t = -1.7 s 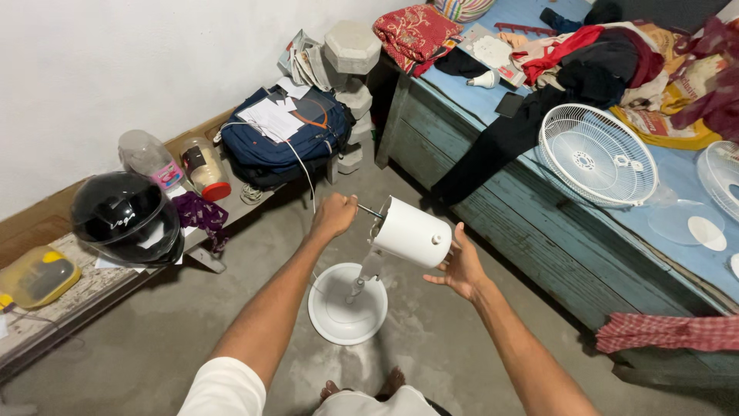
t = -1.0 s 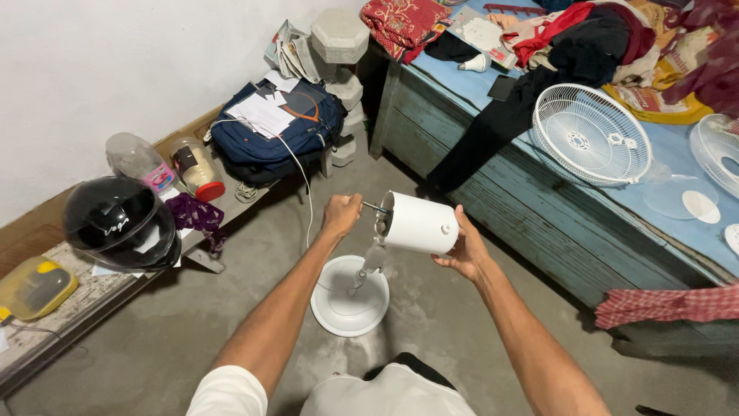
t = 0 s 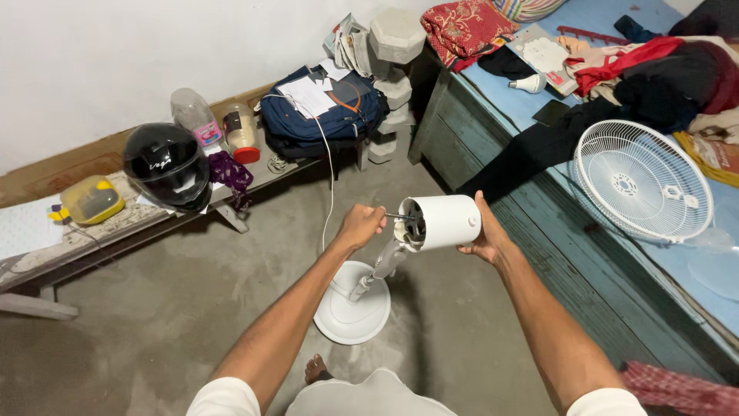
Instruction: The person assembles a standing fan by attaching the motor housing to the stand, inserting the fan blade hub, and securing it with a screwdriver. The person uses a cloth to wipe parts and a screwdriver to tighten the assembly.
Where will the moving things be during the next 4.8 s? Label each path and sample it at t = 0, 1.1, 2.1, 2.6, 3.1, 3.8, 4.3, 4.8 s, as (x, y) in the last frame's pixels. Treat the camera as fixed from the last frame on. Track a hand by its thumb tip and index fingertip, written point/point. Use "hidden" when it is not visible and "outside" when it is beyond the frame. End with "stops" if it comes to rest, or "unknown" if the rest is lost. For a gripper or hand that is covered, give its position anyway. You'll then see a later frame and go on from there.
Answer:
white pedestal fan with motor housing: (441, 222) (432, 253) (429, 249) (427, 251) (428, 255) (434, 253) stops
left hand: (384, 209)/(383, 227) (377, 271)/(377, 290) (376, 273)/(380, 278) (377, 283)/(380, 288) stops
right hand: (481, 192)/(458, 208) (512, 244)/(491, 246) (472, 298)/(466, 295) (403, 285)/(403, 295) (404, 298)/(412, 299) (407, 293)/(420, 290) stops

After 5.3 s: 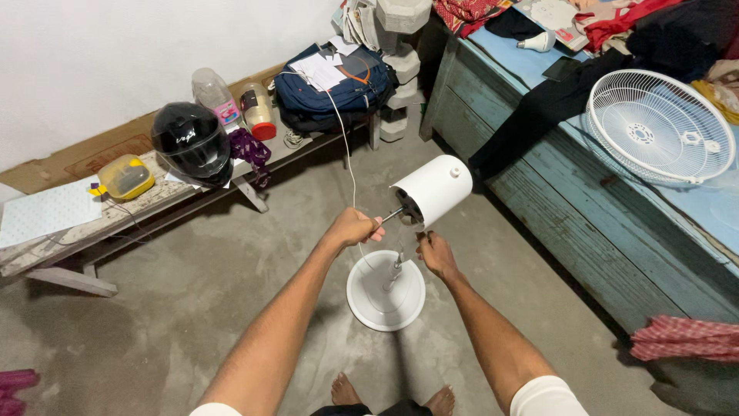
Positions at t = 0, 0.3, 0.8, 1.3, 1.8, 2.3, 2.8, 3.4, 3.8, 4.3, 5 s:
white pedestal fan with motor housing: (433, 191) (435, 191) (437, 193) (434, 192) (436, 188) (434, 192) (410, 194) stops
left hand: (381, 221)/(381, 232) (382, 218)/(383, 231) (387, 214)/(388, 227) (384, 212)/(387, 225) (387, 212)/(390, 224) (383, 211)/(389, 228) (482, 150)/(562, 179) (665, 216)/(657, 234) (709, 208)/(711, 207) outside (733, 191)/(715, 195)
right hand: (420, 236)/(419, 241) (415, 238)/(423, 244) (426, 230)/(412, 247) (432, 227)/(417, 244) (418, 230)/(422, 231) (417, 233)/(411, 239) (681, 229)/(575, 209) outside outside outside outside

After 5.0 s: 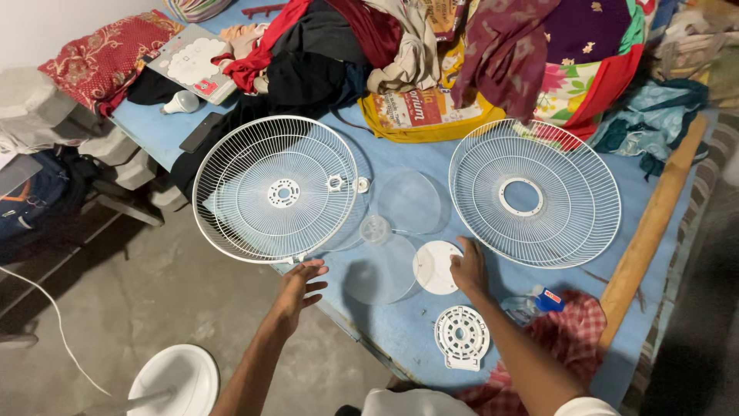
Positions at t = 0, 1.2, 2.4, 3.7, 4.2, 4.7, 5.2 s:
round white slotted motor cover: (462, 336) (279, 391) outside outside outside outside outside
left hand: (315, 266)/(322, 263) (182, 395)/(215, 356) outside outside outside outside outside
right hand: (446, 257)/(457, 238) (291, 374)/(284, 314) outside outside outside outside outside

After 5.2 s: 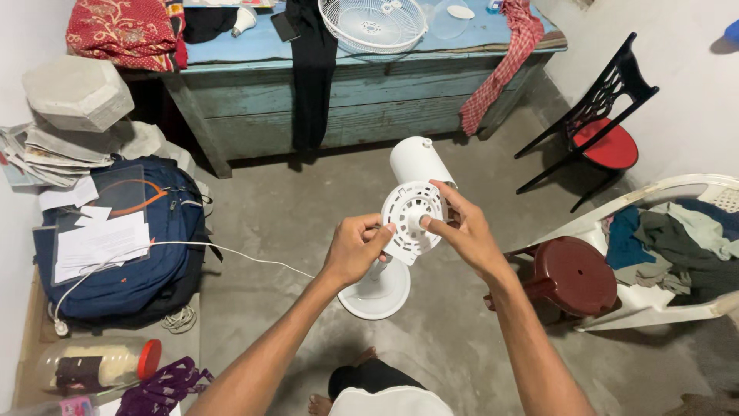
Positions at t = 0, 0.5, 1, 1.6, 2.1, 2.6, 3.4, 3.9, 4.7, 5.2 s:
white pedestal fan with motor housing: (419, 164) (419, 164) (409, 181) (423, 176) (429, 173) (433, 178) (427, 182) stops
round white slotted motor cover: (413, 220) (442, 204) (443, 229) (447, 212) (447, 220) (438, 197) (432, 196) (438, 203) stops
left hand: (394, 226)/(397, 235) (421, 215)/(423, 215) (415, 165)/(424, 143) (428, 164)/(438, 145) (408, 184)/(445, 145) (401, 186)/(445, 154) stops
right hand: (423, 224)/(427, 187) (462, 215)/(475, 186) (422, 243)/(470, 206) (422, 223)/(477, 193) (418, 228)/(477, 203) (411, 208)/(468, 181) (409, 212)/(455, 176) (407, 213)/(469, 193) (411, 217)/(468, 195) (411, 214)/(466, 183)

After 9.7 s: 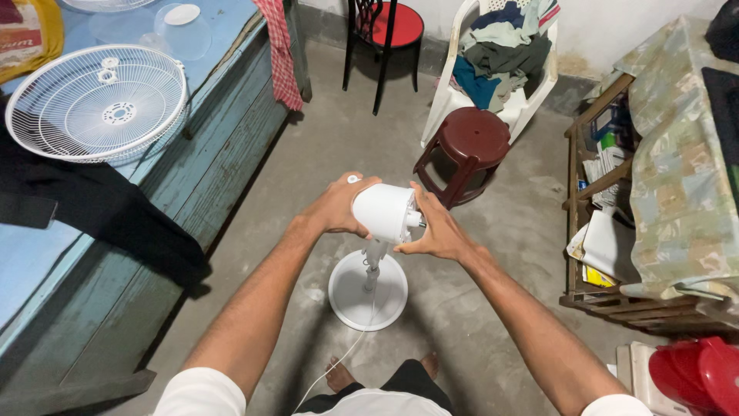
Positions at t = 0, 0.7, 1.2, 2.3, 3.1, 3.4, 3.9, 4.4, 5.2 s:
left hand: (367, 242)/(379, 184) (365, 244)/(379, 186) (363, 247)/(376, 187) (365, 244)/(377, 182) (366, 244)/(380, 183) (365, 244)/(378, 182) (363, 245)/(378, 184) (364, 245)/(377, 182) (353, 236)/(376, 176)
right hand: (398, 253)/(413, 182) (398, 256)/(411, 186) (402, 217)/(409, 190) (397, 250)/(419, 199) (415, 234)/(399, 226) (412, 231)/(400, 224) (403, 249)/(408, 229) (401, 255)/(409, 221) (381, 233)/(418, 222)

